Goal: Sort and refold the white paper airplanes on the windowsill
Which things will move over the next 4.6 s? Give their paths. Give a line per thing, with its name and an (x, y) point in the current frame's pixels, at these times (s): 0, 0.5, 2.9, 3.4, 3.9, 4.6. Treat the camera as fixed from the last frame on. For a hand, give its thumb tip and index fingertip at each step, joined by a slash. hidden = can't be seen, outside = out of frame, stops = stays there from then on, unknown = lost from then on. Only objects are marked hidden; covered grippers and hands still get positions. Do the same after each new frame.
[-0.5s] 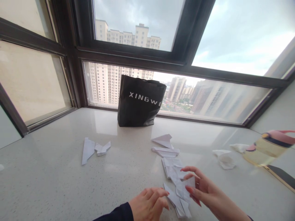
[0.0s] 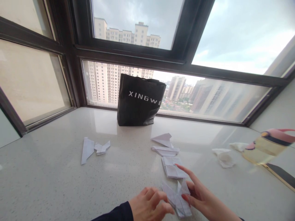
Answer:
narrow white paper airplane: (88, 149) (88, 149) (88, 149) (88, 149) (84, 149) (165, 151)
left hand: (168, 216)/(172, 209) (168, 220)/(178, 212) (169, 218)/(179, 208) (167, 219)/(175, 212) unknown

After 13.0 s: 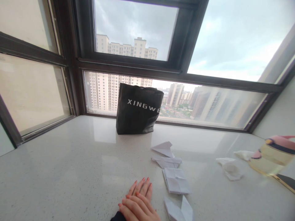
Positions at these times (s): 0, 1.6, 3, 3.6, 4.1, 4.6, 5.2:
triangular white paper airplane: (164, 149) (164, 149) (163, 149) (151, 153) (141, 159) (154, 155) hidden
square folded white paper: (176, 182) (176, 182) (176, 182) (153, 179) (147, 172) (148, 171) (136, 186)
left hand: (148, 200)/(152, 186) (156, 211)/(152, 186) outside/(173, 213) (166, 218)/(172, 214) (159, 206)/(160, 206) (144, 192)/(143, 166) (132, 169)/(131, 153)
right hand: (130, 215)/(120, 208) (148, 191)/(144, 186) (170, 155)/(168, 148) (159, 149)/(159, 143) (151, 148)/(152, 149) (153, 185)/(145, 162) (164, 152)/(162, 148)

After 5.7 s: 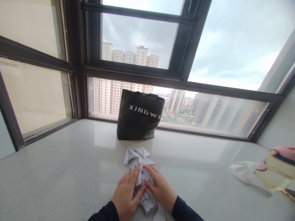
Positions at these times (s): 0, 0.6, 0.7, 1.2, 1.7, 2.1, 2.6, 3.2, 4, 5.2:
triangular white paper airplane: hidden (148, 170) (148, 169) (142, 150) (147, 193) (147, 193) (141, 185) (139, 182) (142, 179) (134, 176)
square folded white paper: (137, 196) (137, 196) (137, 196) (137, 196) (132, 202) (122, 203) stops
left hand: (143, 189)/(141, 167) (128, 185)/(136, 168) (128, 169)/(131, 156) (143, 152)/(141, 141) (133, 179)/(132, 168) (132, 168)/(125, 150) (144, 206)/(138, 173) (130, 161)/(127, 151) (128, 193)/(135, 168) (137, 198)/(132, 166)
right hand: (145, 180)/(142, 166) (167, 161)/(162, 171) (166, 155)/(160, 157) (145, 146)/(140, 143) (162, 180)/(158, 172) (152, 152)/(148, 154) (149, 158)/(149, 155) outside/(157, 184) (164, 202)/(151, 175) (147, 166)/(144, 162)

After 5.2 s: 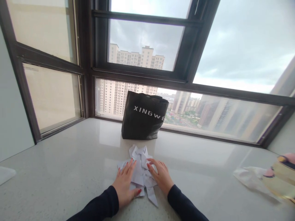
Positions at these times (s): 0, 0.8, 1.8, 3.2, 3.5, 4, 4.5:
triangular white paper airplane: (137, 173) (135, 167) (136, 168) (146, 169) (142, 176) (142, 173) (106, 172)
square folded white paper: (128, 190) (128, 190) (128, 190) (128, 190) (128, 190) (128, 190) (89, 186)
left hand: (139, 194)/(136, 164) (135, 178)/(133, 161) (131, 169)/(132, 162) (130, 168)/(132, 158) (130, 172)/(135, 160) outside/(180, 208) (127, 213)/(133, 193)
right hand: (149, 165)/(147, 161) (147, 170)/(147, 159) (145, 153)/(142, 151) (156, 166)/(154, 165) (152, 164)/(150, 159) (159, 153)/(152, 154) (131, 152)/(124, 152)

